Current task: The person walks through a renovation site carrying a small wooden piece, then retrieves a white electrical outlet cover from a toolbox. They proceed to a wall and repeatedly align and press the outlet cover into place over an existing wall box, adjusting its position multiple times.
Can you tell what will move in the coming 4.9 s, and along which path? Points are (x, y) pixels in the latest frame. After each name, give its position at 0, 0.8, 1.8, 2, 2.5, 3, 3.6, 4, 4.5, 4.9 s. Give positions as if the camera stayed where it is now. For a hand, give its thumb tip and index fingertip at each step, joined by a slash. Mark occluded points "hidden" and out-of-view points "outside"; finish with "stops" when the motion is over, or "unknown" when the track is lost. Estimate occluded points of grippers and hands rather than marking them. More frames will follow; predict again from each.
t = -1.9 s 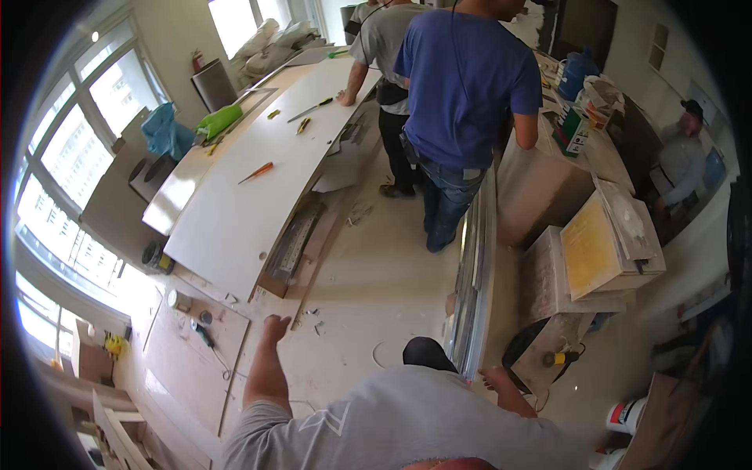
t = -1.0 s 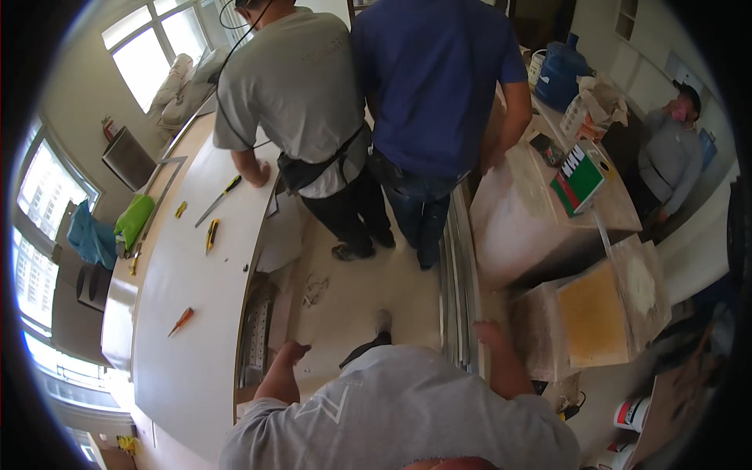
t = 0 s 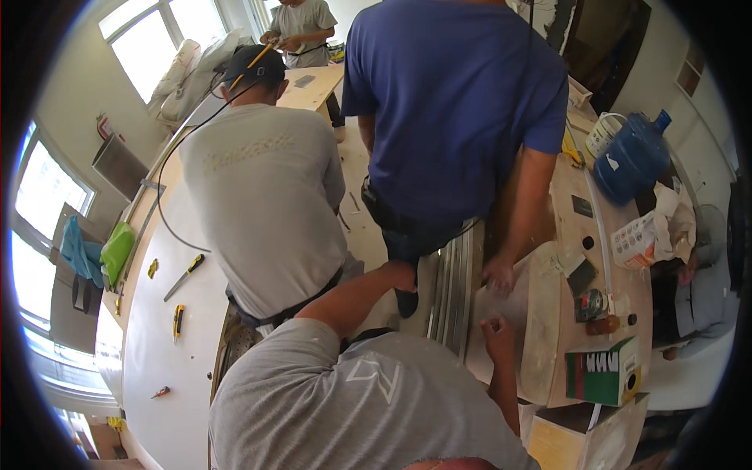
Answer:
left hand: (417, 291)/(403, 283) (388, 231)/(376, 231) (374, 145)/(364, 149) (376, 126)/(368, 131) (389, 62)/(385, 63) (415, 69)/(417, 69) (457, 72)/(464, 71) (466, 80)/(474, 80) (465, 82)/(470, 84) (453, 82)/(456, 85)
right hand: (482, 321)/(491, 315) (488, 242)/(496, 237) (473, 214)/(475, 214) (466, 179)/(469, 183) (451, 112)/(454, 115) (438, 129)/(440, 135) (393, 129)/(388, 133) (390, 103)/(388, 109) (389, 99)/(393, 104) (386, 99)/(380, 102)

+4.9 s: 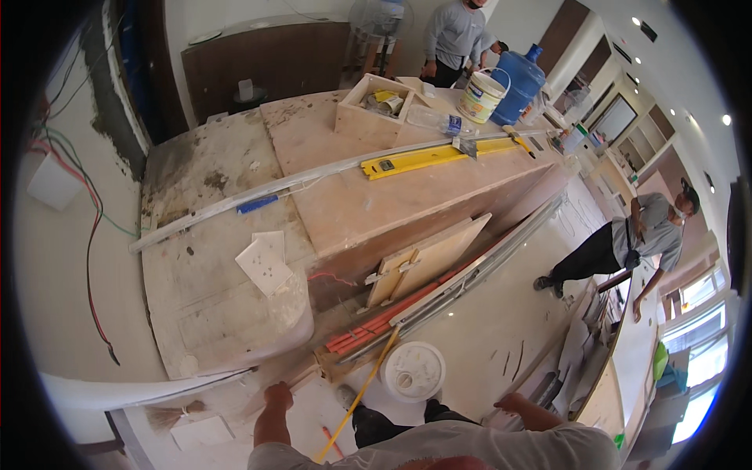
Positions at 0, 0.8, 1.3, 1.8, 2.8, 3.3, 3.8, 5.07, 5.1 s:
small wooden boards: (290, 375) (320, 409) (418, 416) (496, 355) (554, 256) (556, 243) (555, 228) (586, 193) (588, 193)
left hand: (286, 395)/(282, 389) (273, 437)/(255, 426) (375, 447)/(358, 425) (472, 375)/(460, 359) (540, 266)/(531, 261) (546, 257)/(538, 254) (547, 239)/(540, 238) (581, 197)/(576, 196) (582, 197)/(577, 195)
right hand: (494, 408)/(499, 410) (479, 427)/(482, 439) (486, 411)/(482, 416) (539, 366)/(534, 368) (574, 310)/(571, 314) (572, 234)/(571, 236) (587, 229)/(587, 233) (607, 225)/(606, 228) (608, 227)/(607, 230)

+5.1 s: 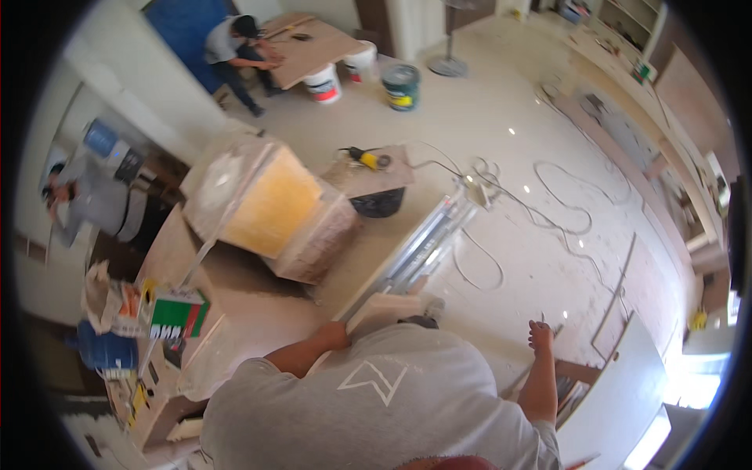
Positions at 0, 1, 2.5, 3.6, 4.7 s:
small wooden boards: (383, 314) (486, 206) (429, 111) (296, 124) (210, 192)
left hand: (348, 341)/(343, 333) (484, 225)/(470, 224) (448, 110)/(452, 117) (313, 111)/(316, 121) (219, 177)/(223, 183)
right hand: (530, 322)/(532, 323) (609, 199)/(608, 207) (439, 62)/(439, 65) (268, 97)/(272, 96) (171, 187)/(172, 187)

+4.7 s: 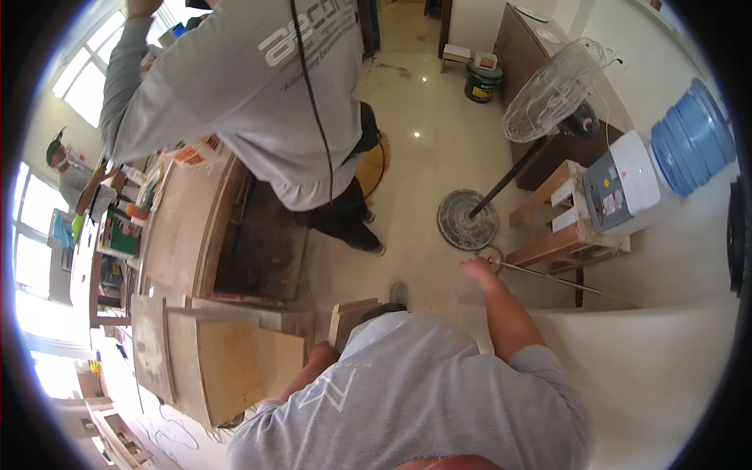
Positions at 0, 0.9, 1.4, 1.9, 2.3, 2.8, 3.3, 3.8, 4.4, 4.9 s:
small wooden boards: (350, 321) (362, 217) (372, 190) (380, 165) (373, 111) (371, 52) (379, 23) (397, 10) outside (451, 3)
left hand: (336, 353)/(326, 349) (365, 253)/(355, 256) (389, 229)/(383, 239) (394, 177)/(392, 187) (374, 118)/(370, 125) (366, 54)/(360, 57) (374, 23)/(369, 25) (391, 8)/(388, 10) outside (446, 0)/(446, 2)
right hand: (461, 260)/(472, 257) (436, 133)/(449, 139) (450, 125)/(457, 126) (440, 80)/(445, 81) (434, 39)/(436, 43) outside outside outside outside outside

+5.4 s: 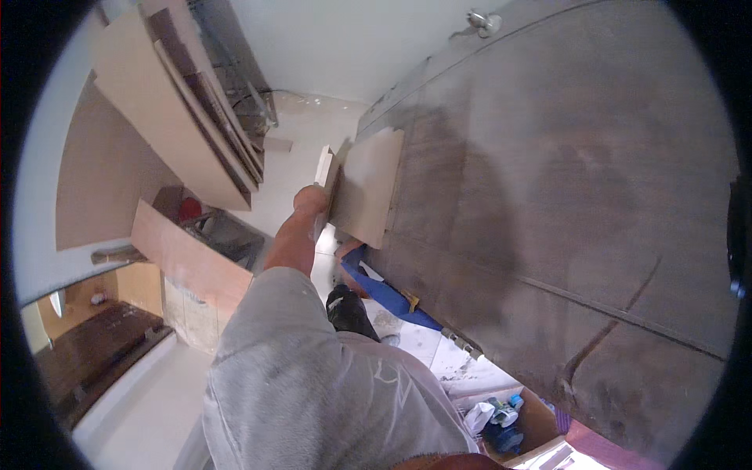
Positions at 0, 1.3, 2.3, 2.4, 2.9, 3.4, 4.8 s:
left hand: (321, 199)/(317, 197) (415, 327)/(408, 317) (547, 359)/(546, 351) (542, 356)/(542, 348) (560, 364)/(558, 361) (570, 384)/(568, 382) (570, 394)/(573, 387)
right hand: (483, 419)/(477, 428) (424, 414)/(416, 414) (522, 438)/(517, 435) (530, 443)/(525, 440) outside outside outside

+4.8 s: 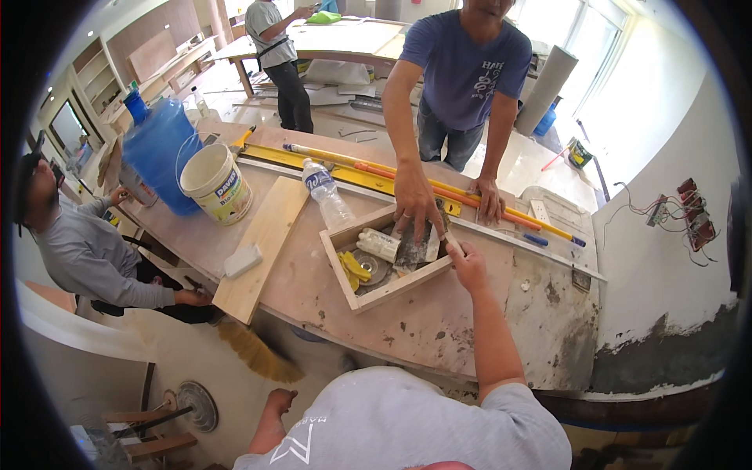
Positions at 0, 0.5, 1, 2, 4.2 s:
right hand: (450, 247)/(452, 247) (449, 246)/(452, 242) (452, 245)/(452, 242) (451, 242)/(451, 243) (436, 259)/(445, 247)

